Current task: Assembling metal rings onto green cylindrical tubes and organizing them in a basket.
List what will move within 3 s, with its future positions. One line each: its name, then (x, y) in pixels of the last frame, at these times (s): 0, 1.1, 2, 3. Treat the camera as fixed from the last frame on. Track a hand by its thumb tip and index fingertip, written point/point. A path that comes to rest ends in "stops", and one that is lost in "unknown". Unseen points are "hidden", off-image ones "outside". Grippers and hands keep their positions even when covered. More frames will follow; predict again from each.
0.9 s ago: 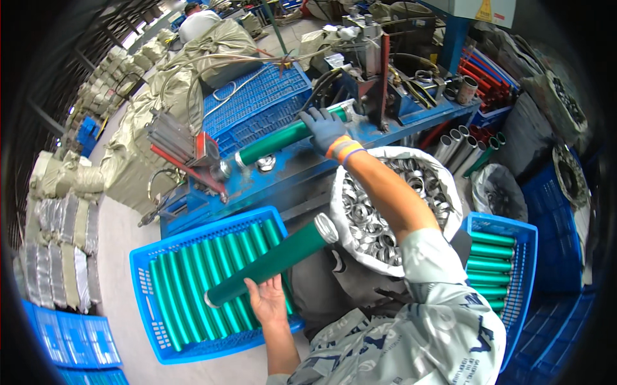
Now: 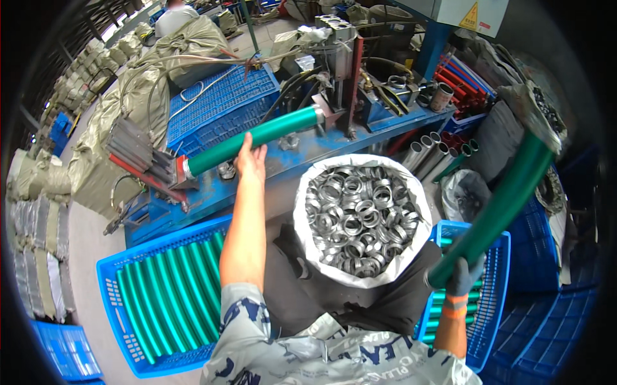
green tube with metal end rings: (499, 210) (473, 356) hidden hidden
left hand: (249, 134)/(250, 135) (253, 130)/(260, 142) (216, 279)/(196, 278) (251, 268)/(239, 266)
right hand: (458, 260)/(470, 237) (469, 351)/(474, 356) (457, 272)/(460, 267) (380, 245)/(384, 236)

